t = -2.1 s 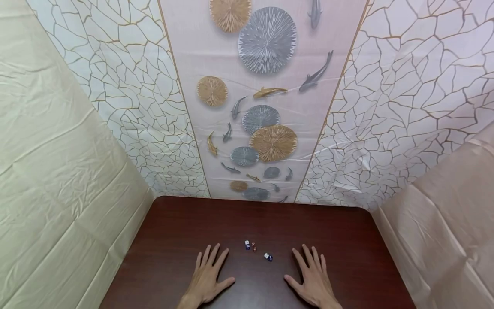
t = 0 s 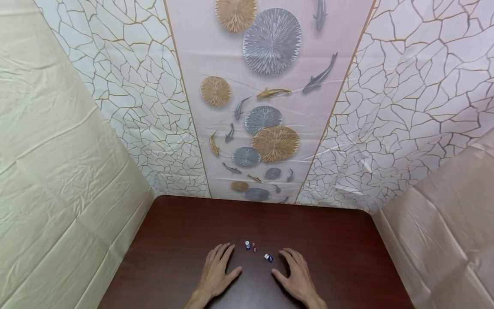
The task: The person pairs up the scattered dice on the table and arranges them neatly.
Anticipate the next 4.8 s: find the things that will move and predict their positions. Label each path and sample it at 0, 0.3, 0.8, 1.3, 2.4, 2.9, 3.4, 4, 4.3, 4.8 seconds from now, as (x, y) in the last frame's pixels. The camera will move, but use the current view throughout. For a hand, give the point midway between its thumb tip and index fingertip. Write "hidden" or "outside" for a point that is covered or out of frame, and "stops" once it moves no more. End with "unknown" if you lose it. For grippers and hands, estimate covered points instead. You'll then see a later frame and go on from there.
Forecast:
blue die: (270, 259) (270, 259) (270, 259) (270, 259) (271, 261) (270, 264) (267, 272) (264, 278) stops
left hand: (242, 254) (245, 253) (249, 252) (250, 251) (251, 249) (250, 249) (250, 249) (252, 246) stops
right hand: (281, 259) (278, 259) (276, 258) (275, 258) (277, 260) (275, 263) (272, 270) (269, 277) stops

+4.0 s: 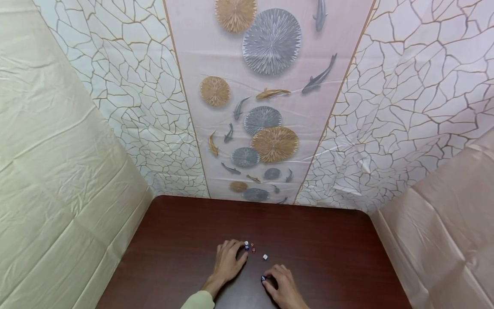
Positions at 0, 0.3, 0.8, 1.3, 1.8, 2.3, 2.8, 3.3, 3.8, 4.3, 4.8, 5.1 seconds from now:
blue die: (247, 247) (247, 247) (247, 247) (247, 247) (247, 247) (246, 247) (245, 249) (244, 258) (248, 269) (253, 276) (257, 280) (259, 281)
left hand: (251, 247) (251, 247) (252, 245) (252, 246) (252, 246) (252, 246) (249, 248) (249, 257) (253, 267) (258, 275) (262, 278) (263, 278)

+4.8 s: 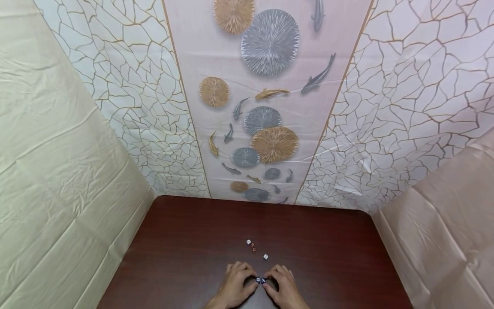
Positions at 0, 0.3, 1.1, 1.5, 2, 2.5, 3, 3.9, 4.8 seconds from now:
right hand: (268, 279) (268, 279) (268, 279) (268, 279) (268, 279) (268, 276) (276, 265) (277, 255) (271, 254)

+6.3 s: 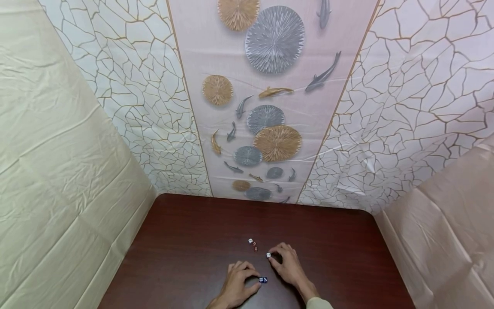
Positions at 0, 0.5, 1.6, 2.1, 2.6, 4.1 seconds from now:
white die: (269, 255) (268, 260) (264, 266) stops
left hand: (266, 278) (266, 278) (266, 278) (266, 277) (265, 276) (252, 248)
right hand: (273, 254) (272, 258) (269, 265) stops

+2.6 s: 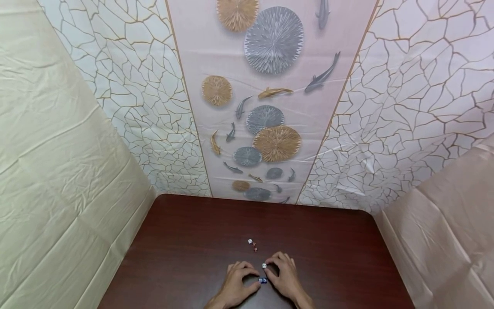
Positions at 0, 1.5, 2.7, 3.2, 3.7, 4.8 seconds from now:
left hand: (264, 276) (251, 249) (254, 242) (254, 241) (254, 241) (251, 244)

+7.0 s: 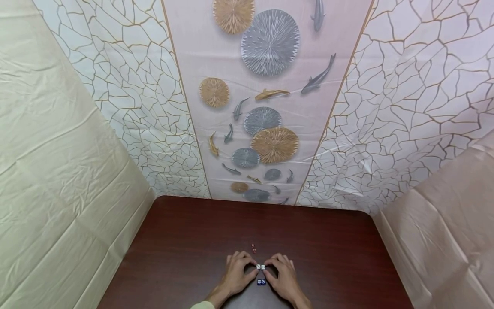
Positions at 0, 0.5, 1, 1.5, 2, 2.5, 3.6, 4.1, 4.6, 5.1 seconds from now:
right hand: (268, 266) (269, 266) (268, 266) (268, 267) (268, 263) (270, 258) (260, 249) (259, 250) (260, 248) (266, 249)

